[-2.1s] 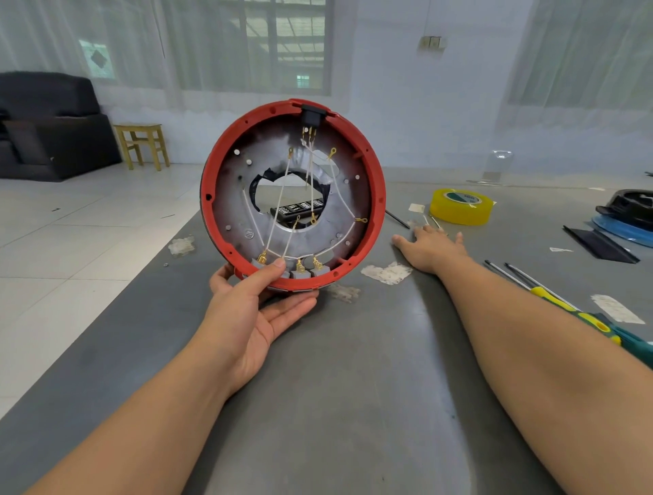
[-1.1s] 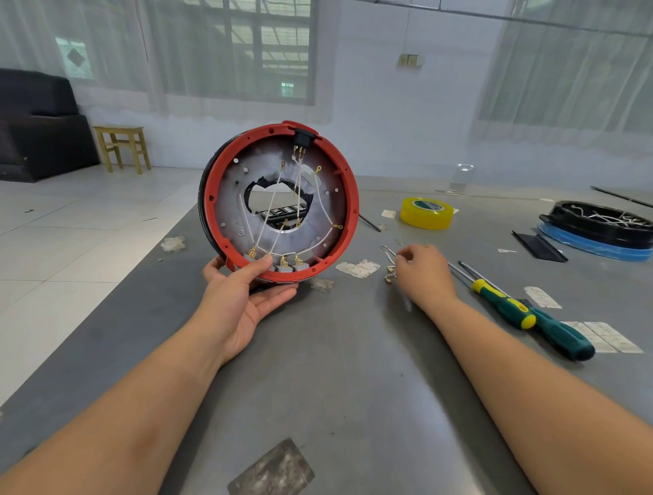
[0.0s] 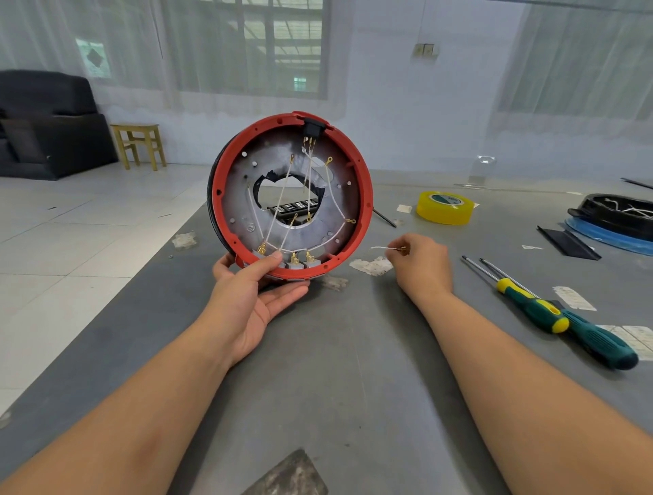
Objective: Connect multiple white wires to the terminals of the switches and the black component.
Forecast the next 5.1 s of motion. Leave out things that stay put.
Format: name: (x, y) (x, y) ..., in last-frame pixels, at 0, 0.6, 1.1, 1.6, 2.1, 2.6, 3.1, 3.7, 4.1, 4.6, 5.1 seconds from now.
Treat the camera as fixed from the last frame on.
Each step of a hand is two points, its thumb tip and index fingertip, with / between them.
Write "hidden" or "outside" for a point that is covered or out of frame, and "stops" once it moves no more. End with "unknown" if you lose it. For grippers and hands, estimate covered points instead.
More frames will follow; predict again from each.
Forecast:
round red and black housing: (291, 196) (255, 190) (264, 191) (270, 192) (286, 196) (322, 204) (341, 206) (345, 209) (346, 210) (342, 209) (340, 208)
short white wire: (386, 248) (370, 239) (314, 287) (316, 297) (323, 299) (351, 253) (351, 261) (351, 265) (347, 268) (346, 265) (339, 258)
left hand: (282, 259)/(251, 245) (266, 251)/(242, 250) (269, 254)/(237, 249) (271, 254)/(238, 248) (281, 259)/(247, 248) (301, 271)/(268, 248) (309, 280)/(277, 246) (312, 282)/(279, 247) (311, 284)/(277, 248) (308, 278)/(274, 246) (305, 264)/(275, 241)
right hand: (393, 248)/(390, 247) (363, 253)/(371, 256) (301, 307)/(303, 301) (306, 313)/(310, 312) (307, 312)/(307, 310) (326, 255)/(321, 255) (327, 265)/(322, 263) (326, 269)/(324, 270) (322, 273)/(320, 273) (325, 271)/(320, 265) (336, 269)/(321, 247)

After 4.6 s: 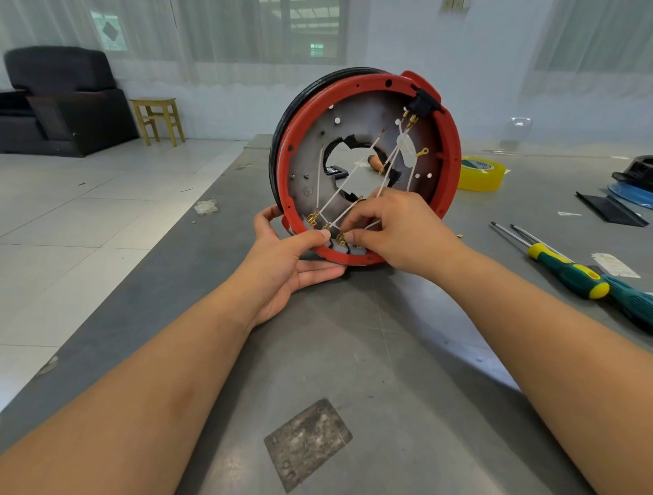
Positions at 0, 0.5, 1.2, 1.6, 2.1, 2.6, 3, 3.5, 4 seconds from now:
round red and black housing: (365, 167) (363, 167) (366, 167) (366, 168) (365, 167) (363, 168) (361, 167) (350, 166) (333, 165)
short white wire: (369, 225) (362, 218) (359, 217) (358, 213) (361, 212) (359, 215) (357, 216) (350, 219) (341, 209)
left hand: (330, 240)/(295, 208) (327, 225)/(296, 203) (339, 264)/(292, 194) (341, 267)/(300, 197) (342, 269)/(299, 197) (341, 268)/(302, 203) (341, 265)/(306, 204) (338, 260)/(295, 205) (330, 254)/(289, 209)
right hand: (347, 233)/(342, 227) (359, 231)/(343, 208) (356, 229)/(345, 218) (355, 225)/(346, 210) (354, 224)/(351, 216) (352, 227)/(350, 220) (346, 232)/(346, 227) (358, 235)/(357, 191) (458, 228)/(454, 224)

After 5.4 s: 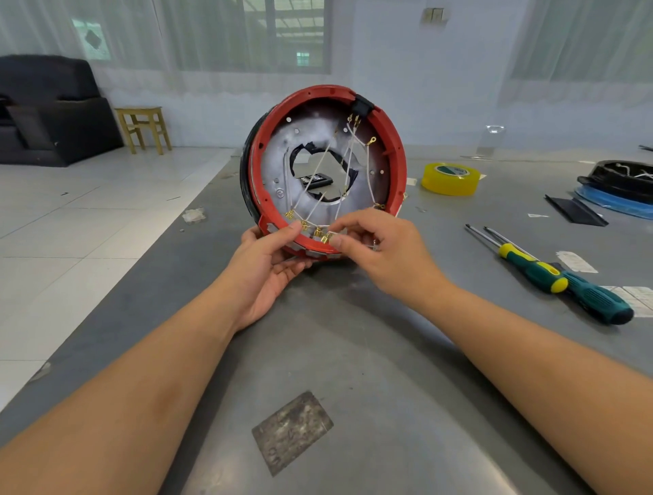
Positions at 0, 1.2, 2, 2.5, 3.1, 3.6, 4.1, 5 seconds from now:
round red and black housing: (323, 173) (366, 183) (364, 183) (363, 183) (359, 183) stops
white wire with four brass terminals: (332, 234) (348, 235) (347, 237) (344, 237) (343, 233) (346, 231) (346, 231) (340, 236)
left hand: (301, 224)/(286, 222) (334, 256)/(310, 234) (333, 256)/(310, 235) (335, 258)/(310, 237) (333, 253)/(303, 235) (333, 253)/(307, 235) (333, 253)/(308, 235) (329, 257)/(311, 239)
right hand: (333, 239)/(332, 232) (341, 224)/(336, 222) (338, 225)/(335, 225) (334, 230)/(331, 229) (348, 234)/(340, 228) (348, 228)/(340, 225) (349, 226)/(341, 221) (341, 232)/(335, 229)

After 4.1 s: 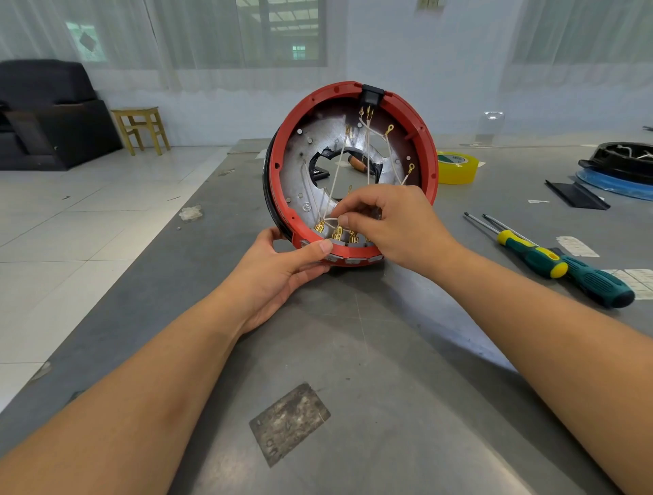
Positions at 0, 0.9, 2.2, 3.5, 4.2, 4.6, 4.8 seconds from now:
white wire with four brass terminals: (339, 221) (333, 226) (334, 227) (333, 227) (328, 229) stops
left hand: (327, 245)/(303, 228) (324, 249)/(306, 232) (316, 239)/(310, 229) (313, 244)/(307, 218) (310, 243)/(305, 222) stops
right hand: (343, 217)/(335, 213) (335, 223)/(329, 221) (351, 218)/(339, 219) (341, 218)/(338, 223) stops

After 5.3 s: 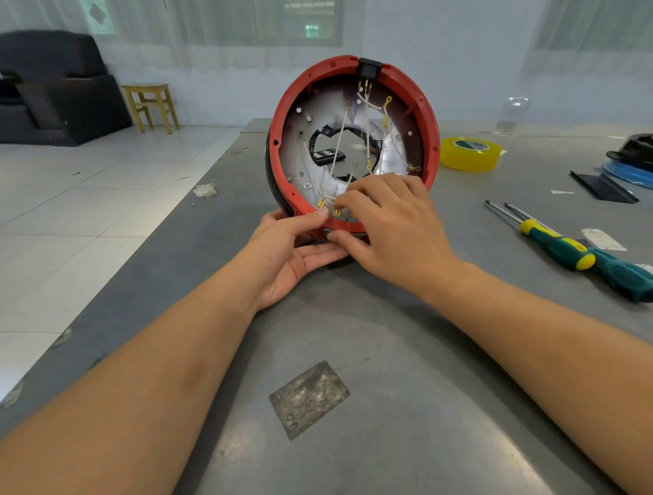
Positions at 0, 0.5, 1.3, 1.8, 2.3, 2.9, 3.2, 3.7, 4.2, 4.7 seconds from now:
round red and black housing: (353, 149) (351, 149) (360, 148) (352, 150) (340, 138) (343, 137) (337, 143) (336, 145) (343, 147) (347, 148)
short white wire: hidden hidden hidden hidden (359, 185) (353, 187) (347, 192) (346, 193) (357, 193) (360, 195)
white wire with four brass terminals: (333, 203) (339, 204) (347, 208) (349, 206) (336, 203) (333, 201) (327, 206) (326, 207) (331, 209) (334, 210)
left hand: (329, 218)/(315, 211) (324, 198)/(335, 216) (337, 202)/(324, 211) (317, 192)/(316, 209) (277, 172)/(300, 191) (324, 201)/(329, 217) (318, 210)/(331, 224) (325, 223)/(336, 232) (330, 227)/(337, 231) (333, 230)/(340, 232)
right hand: (334, 229)/(345, 206) (346, 228)/(350, 211) (339, 219)/(366, 215) (337, 222)/(360, 199) (394, 182)/(431, 157) (383, 193)/(388, 182) (375, 200)/(375, 190) (372, 204)/(373, 197) (359, 208)/(358, 207) (355, 210)/(353, 219)

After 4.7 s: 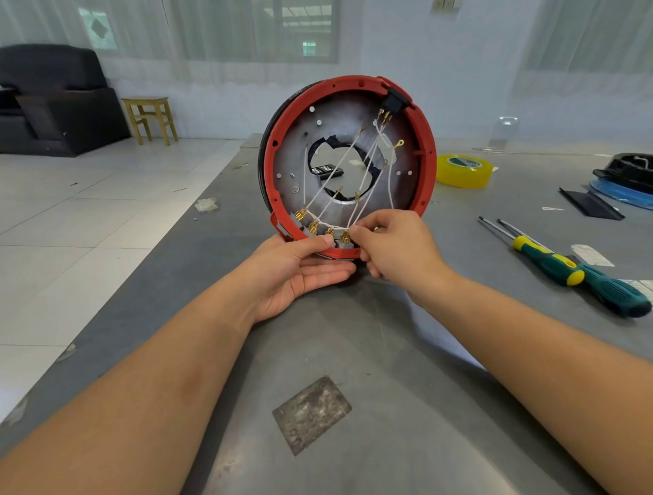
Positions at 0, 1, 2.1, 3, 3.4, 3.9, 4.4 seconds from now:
round red and black housing: (347, 167) (354, 168) (345, 167) (340, 165) (332, 167) (342, 191) (372, 244)
short white wire: (359, 212) (362, 212) (356, 213) (359, 206) (351, 197) hidden hidden
white wire with four brass terminals: (335, 227) (337, 228) (332, 228) (329, 224) (326, 216) (340, 213) hidden
left hand: (333, 246)/(340, 248) (338, 250)/(345, 251) (333, 247)/(340, 249) (329, 236)/(339, 246) (323, 221)/(331, 236) (335, 211)/(326, 244) (360, 250)/(344, 231)
right hand: (354, 226)/(353, 235) (351, 229)/(351, 235) (349, 227)/(349, 240) (349, 243)/(337, 219) (339, 251)/(342, 204) (355, 247)/(384, 225) (396, 270)/(415, 241)

